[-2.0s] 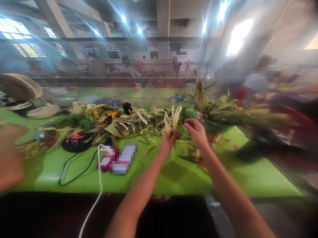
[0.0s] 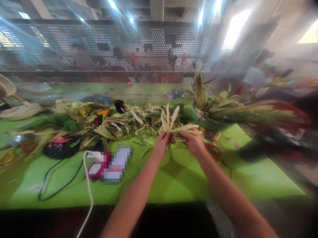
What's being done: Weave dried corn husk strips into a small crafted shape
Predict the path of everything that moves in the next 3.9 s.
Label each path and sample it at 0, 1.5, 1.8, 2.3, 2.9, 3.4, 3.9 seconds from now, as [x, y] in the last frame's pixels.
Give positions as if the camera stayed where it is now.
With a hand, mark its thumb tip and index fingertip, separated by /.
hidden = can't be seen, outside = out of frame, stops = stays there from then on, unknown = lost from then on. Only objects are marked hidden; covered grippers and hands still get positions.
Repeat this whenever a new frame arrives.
right hand: [181, 132]/[183, 131] [176, 137]/[173, 136] [171, 143]/[166, 143] [181, 130]/[182, 131] [174, 140]/[176, 142] [180, 131]/[182, 133] [183, 129]/[185, 125]

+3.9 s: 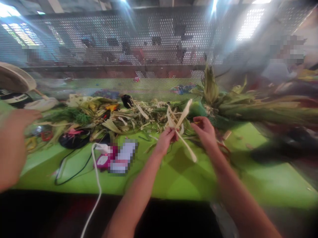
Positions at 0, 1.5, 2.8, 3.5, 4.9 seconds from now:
left hand: [176, 131]/[178, 132] [177, 131]/[177, 131] [182, 137]/[182, 132] [178, 132]/[178, 130] [174, 130]/[175, 132]
right hand: [190, 126]/[192, 122] [182, 132]/[179, 124] [184, 132]/[187, 132] [179, 138]/[183, 139] [176, 141]/[174, 138]

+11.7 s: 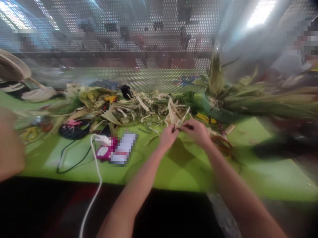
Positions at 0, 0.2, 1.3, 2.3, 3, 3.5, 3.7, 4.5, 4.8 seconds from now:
left hand: [178, 129]/[178, 132] [179, 130]/[178, 132] [181, 135]/[180, 135] [181, 128]/[179, 131] [174, 121]/[174, 124] [172, 120]/[171, 127] [168, 117]/[167, 125] [183, 128]/[182, 133] [186, 135]/[187, 134]
right hand: [182, 127]/[181, 128] [182, 127]/[181, 128] [181, 132]/[178, 128] [182, 127]/[181, 124] [183, 125]/[184, 122] [178, 131]/[183, 136] [179, 131]/[184, 137] [184, 123]/[185, 124] [182, 127]/[185, 128]

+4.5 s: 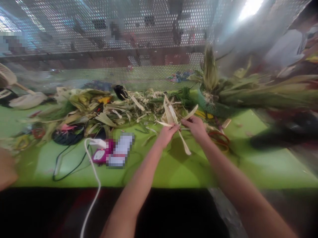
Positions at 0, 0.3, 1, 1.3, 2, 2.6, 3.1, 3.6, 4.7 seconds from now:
left hand: [180, 125]/[179, 131] [183, 132]/[185, 131] [177, 123]/[175, 126] [177, 123]/[174, 126] [171, 122]/[168, 123] [178, 127]/[176, 129] unknown
right hand: [181, 121]/[181, 121] [178, 124]/[181, 126] [180, 120]/[181, 123] [180, 119]/[180, 123] [176, 127]/[180, 131] [180, 121]/[182, 123] [180, 121]/[183, 122] [181, 120]/[181, 120] [179, 123]/[176, 118]

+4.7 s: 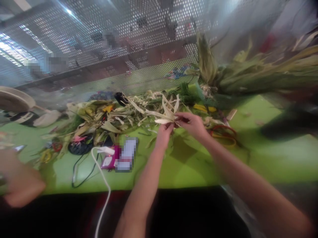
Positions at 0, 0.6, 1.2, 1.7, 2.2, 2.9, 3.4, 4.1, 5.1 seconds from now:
right hand: [178, 122]/[175, 117] [181, 123]/[177, 124] [176, 124]/[173, 122] [179, 119]/[181, 119] [180, 121]/[179, 121] [178, 124]/[177, 125] [176, 119]/[178, 119] stops

